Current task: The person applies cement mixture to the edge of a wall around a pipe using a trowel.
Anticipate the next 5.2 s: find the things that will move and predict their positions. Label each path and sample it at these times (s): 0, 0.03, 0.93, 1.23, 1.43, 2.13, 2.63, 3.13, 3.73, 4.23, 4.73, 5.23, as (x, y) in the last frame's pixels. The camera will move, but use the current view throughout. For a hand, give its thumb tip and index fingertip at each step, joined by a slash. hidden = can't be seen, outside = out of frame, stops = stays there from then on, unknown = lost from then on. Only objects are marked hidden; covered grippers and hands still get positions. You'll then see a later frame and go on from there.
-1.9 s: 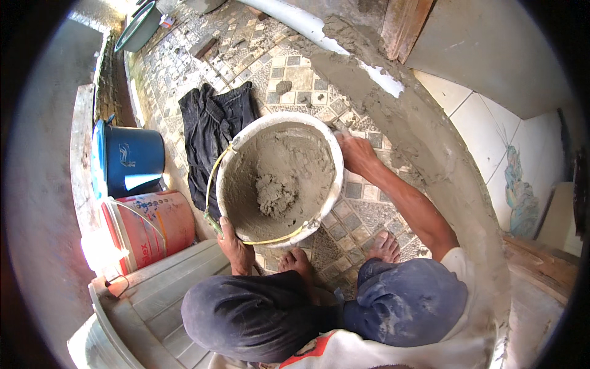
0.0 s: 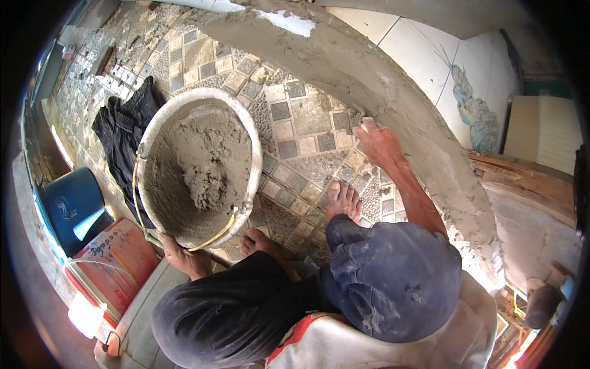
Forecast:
white cement bucket with yellow handle: (198, 169) (198, 169) (206, 158) (216, 149) (223, 151) (240, 147) (226, 135) (199, 146) (198, 151) stops
metal trowel with wooden handle: (354, 109) (356, 110) (366, 95) (275, 103) (262, 105) (258, 167) (260, 131) (316, 16) (333, 38) (328, 19) (344, 26) (271, 1)
left hand: (160, 235)/(174, 217) (160, 236)/(174, 218) (168, 216)/(168, 217) (175, 181)/(170, 190) (187, 175)/(178, 181) (207, 155)/(192, 158) (154, 171)/(160, 181) (142, 192)/(150, 180) stops
right hand: (361, 133)/(370, 125) (365, 134)/(374, 127) (379, 134)/(388, 118) (319, 120)/(326, 105) (293, 119)/(303, 107) (283, 179)/(290, 169) (302, 149)/(303, 153) (339, 36)/(345, 29) (355, 44)/(375, 56) (348, 21)/(366, 37) (366, 34)/(378, 45) (293, 3)/(311, 13)

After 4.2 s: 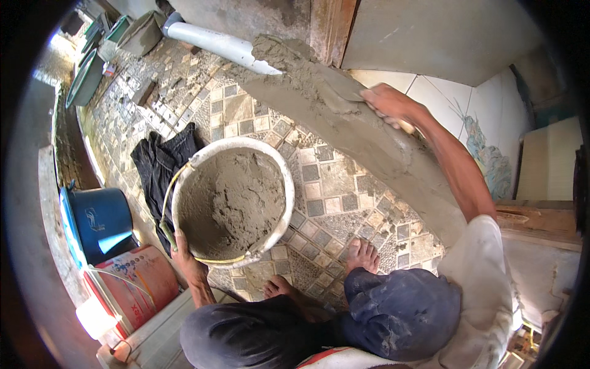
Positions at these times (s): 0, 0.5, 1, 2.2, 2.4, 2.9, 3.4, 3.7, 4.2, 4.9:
metal trowel with wooden handle: (350, 90) (364, 95) (301, 69) (317, 75) (349, 97) (311, 83) (304, 86) (278, 69) (364, 129) (270, 92)
right hand: (367, 92)/(382, 107) (383, 103)/(394, 112) (320, 73)/(335, 82) (334, 77)/(350, 86) (371, 97)/(387, 106) (328, 77)/(341, 73) (323, 71)/(332, 73) (286, 61)/(295, 59) (388, 131)/(397, 128) (281, 111)/(289, 109)

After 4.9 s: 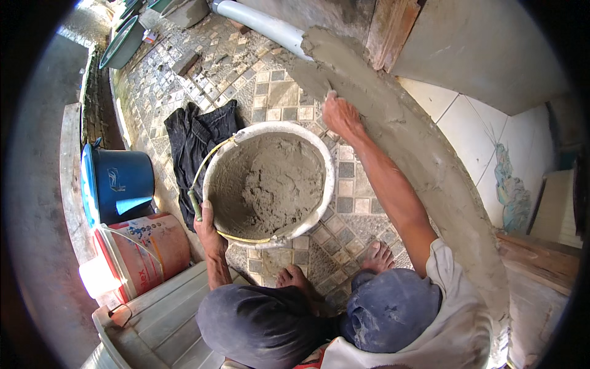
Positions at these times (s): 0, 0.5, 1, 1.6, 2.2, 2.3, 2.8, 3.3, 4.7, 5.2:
white cement bucket with yellow handle: (268, 184) (266, 184) (261, 184) (260, 181) (298, 180) (308, 185) (317, 190) (269, 180) (234, 176) (110, 116)
metal trowel with wooden handle: (319, 85) (336, 114) (386, 147) (424, 195) (363, 171) (354, 162) (352, 178) (324, 157) hidden (328, 281)
left hand: (206, 204)/(213, 200) (205, 204)/(214, 196) (203, 203)/(214, 196) (205, 202)/(217, 198) (244, 187)/(239, 192) (260, 183)/(251, 189) (283, 182)/(267, 172) (210, 190)/(215, 197) (263, 180)/(285, 202) (108, 46)/(123, 91)
right hand: (327, 105)/(335, 104) (343, 142)/(349, 136) (383, 174)/(392, 169) (423, 217)/(431, 210) (392, 204)/(399, 191) (386, 189)/(394, 177) (374, 200)/(375, 196) (349, 190)/(361, 184) (477, 338)/(484, 342) outside

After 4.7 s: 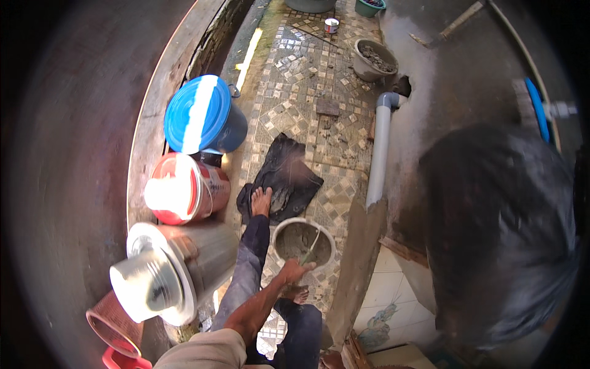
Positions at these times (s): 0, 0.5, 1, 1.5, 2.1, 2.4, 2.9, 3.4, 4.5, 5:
white cement bucket with yellow handle: (303, 244) (294, 181) (296, 88) (281, 102) (274, 108) (299, 100) (312, 99) (311, 100) (309, 104) (308, 105)
metal trowel with wooden handle: hidden (322, 307) (334, 215) (329, 163) (328, 105) (337, 101) (342, 112) (311, 127) (331, 128) (359, 171)
left hand: (315, 266)/(309, 267) (339, 204)/(320, 218) (305, 103)/(300, 112) (245, 83)/(242, 93) (249, 77)/(252, 89) (279, 69)/(278, 72) (313, 73)/(308, 79) (312, 73)/(310, 78) (307, 65)/(305, 71) (308, 66)/(307, 71)
right hand: (319, 349)/(319, 353) (312, 325)/(314, 329) (328, 224)/(331, 235) (327, 170)/(331, 180) (316, 116)/(319, 120) (333, 114)/(338, 114) (346, 125)/(351, 126) (313, 135)/(319, 137) (332, 143)/(334, 146) (357, 181)/(352, 186)

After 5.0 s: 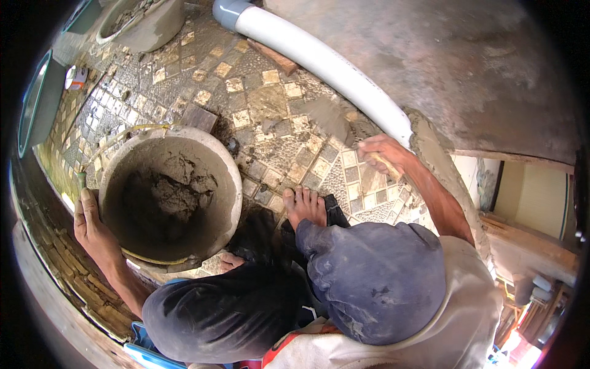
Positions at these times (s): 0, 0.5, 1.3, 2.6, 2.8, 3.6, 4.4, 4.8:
white cement bucket with yellow handle: (171, 198) (164, 201) (162, 206) (163, 197) (162, 199) (162, 205) (157, 197) (157, 197)
metal trowel with wooden handle: (343, 129) (252, 154) (196, 209) (296, 116) (233, 150) (202, 211) (216, 186) (333, 124)
left hand: (84, 194)/(97, 190) (89, 175)/(103, 179) (94, 187)/(104, 184) (80, 193)/(84, 184) (87, 175)/(95, 168) (93, 179)/(102, 174) (76, 205)/(85, 197) (76, 203)/(87, 197)
right hand: (363, 147)/(364, 158) (295, 170)/(294, 154) (214, 220)/(218, 206) (321, 141)/(323, 141) (280, 157)/(275, 140) (221, 217)/(216, 202) (259, 185)/(264, 186) (347, 141)/(343, 152)

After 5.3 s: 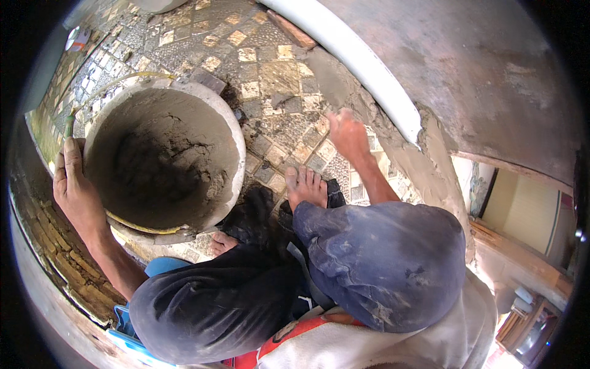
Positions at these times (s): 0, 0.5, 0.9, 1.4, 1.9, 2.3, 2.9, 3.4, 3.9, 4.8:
white cement bucket with yellow handle: (164, 159) (163, 164) (166, 158) (168, 166) (169, 174) (171, 157) (164, 156) (168, 157) (164, 178) (163, 184)
metal trowel with wooden handle: (334, 90) (384, 130) (368, 150) (242, 106) (209, 179) (201, 188) (390, 151) (365, 131) (208, 119) (214, 128)
left hand: (69, 142)/(80, 139) (66, 157)/(79, 151) (68, 147)/(82, 142) (92, 118)/(106, 123) (97, 128)/(106, 127) (76, 143)/(82, 133) (65, 147)/(78, 143) (76, 140)/(81, 132) (97, 131)/(105, 133) (92, 151)/(104, 151)
right hand: (333, 123)/(340, 122) (392, 149)/(399, 150) (379, 171)/(383, 176) (287, 126)/(291, 112) (232, 180)/(239, 166) (232, 205)/(231, 182) (402, 167)/(401, 179) (381, 159)/(379, 162) (239, 122)/(233, 112) (249, 139)/(247, 132)

